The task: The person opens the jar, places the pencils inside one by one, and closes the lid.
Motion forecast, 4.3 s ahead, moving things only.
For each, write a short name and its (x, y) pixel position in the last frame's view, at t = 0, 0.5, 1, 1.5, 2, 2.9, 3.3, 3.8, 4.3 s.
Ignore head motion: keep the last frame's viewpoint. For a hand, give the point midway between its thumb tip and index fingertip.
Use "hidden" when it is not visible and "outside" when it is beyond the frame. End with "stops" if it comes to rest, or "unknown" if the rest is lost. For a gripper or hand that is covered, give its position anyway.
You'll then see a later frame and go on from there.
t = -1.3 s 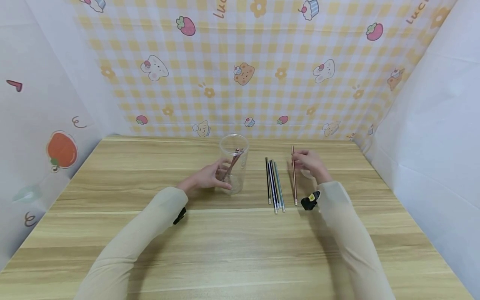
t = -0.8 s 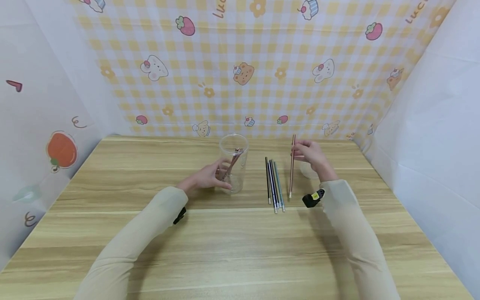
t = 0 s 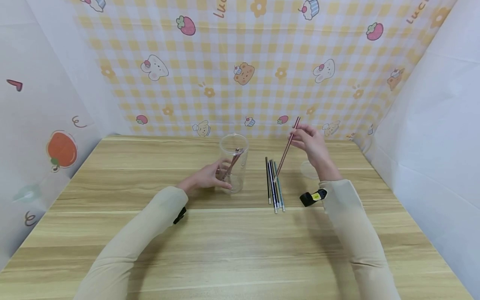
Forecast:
red striped pencil: (287, 149) (287, 133) (292, 118) (282, 115) (264, 125) (242, 146) (241, 149) (237, 157) (234, 166)
right hand: (292, 129) (298, 113) (309, 100) (300, 100) (277, 112) (250, 125) (248, 130) (247, 132) (251, 132)

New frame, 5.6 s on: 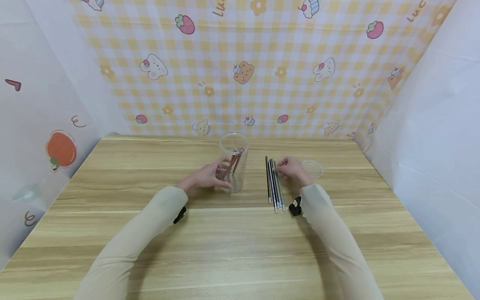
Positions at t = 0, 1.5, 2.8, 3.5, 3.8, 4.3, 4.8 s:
green pencil: (280, 186) (282, 181) (288, 127) (280, 114) (267, 120) (244, 139) (233, 154)
right hand: (275, 169) (277, 163) (300, 109) (299, 97) (284, 104) (253, 125) (239, 133)

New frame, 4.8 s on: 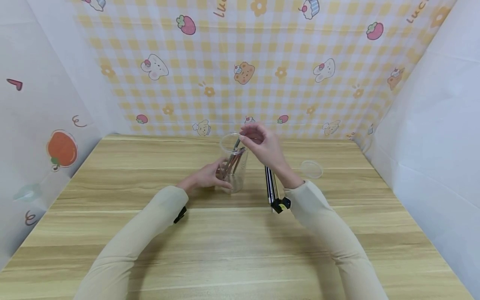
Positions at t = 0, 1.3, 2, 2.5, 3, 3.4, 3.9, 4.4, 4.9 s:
green pencil: (233, 154) (232, 156) (228, 164) stops
yellow pencil: (276, 184) (276, 184) (276, 184) (276, 184) (276, 184) (276, 184) (279, 184) (280, 184) (288, 154)
right hand: (239, 133) (237, 139) (241, 135) (270, 133) (274, 165) (271, 169) (273, 171) (272, 171) (285, 137)

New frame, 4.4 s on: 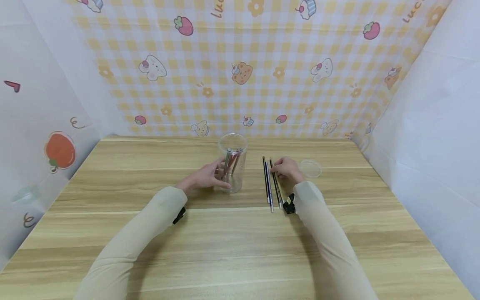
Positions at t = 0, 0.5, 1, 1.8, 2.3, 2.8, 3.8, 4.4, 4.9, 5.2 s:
yellow pencil: (278, 183) (285, 153) (281, 110) (251, 104) (239, 134) (237, 143) (237, 154) (237, 160) (233, 157) (233, 157)
right hand: (271, 171) (283, 137) (281, 94) (248, 91) (234, 118) (229, 129) (229, 141) (228, 141) (247, 121) (261, 127)

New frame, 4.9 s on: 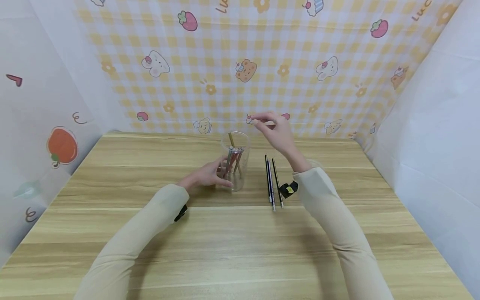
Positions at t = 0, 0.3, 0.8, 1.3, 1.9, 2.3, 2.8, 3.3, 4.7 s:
black pencil: (277, 182) (277, 182) (277, 182) (277, 182) (283, 181) (286, 168) (281, 144) (273, 126) (252, 113)
right hand: (251, 119) (265, 126) (273, 156) (273, 167) (275, 165) (282, 150) (279, 124) (271, 108) (250, 91)

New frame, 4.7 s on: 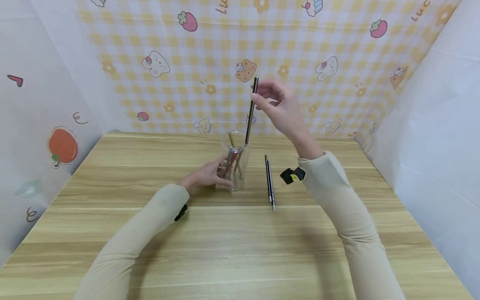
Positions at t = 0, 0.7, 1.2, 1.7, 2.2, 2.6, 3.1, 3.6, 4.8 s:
black pencil: (251, 112) (243, 141) (240, 150) (238, 156) stops
right hand: (250, 91) (238, 118) (233, 131) (231, 140) (230, 142) (236, 131) (263, 129) (269, 161) (267, 170)

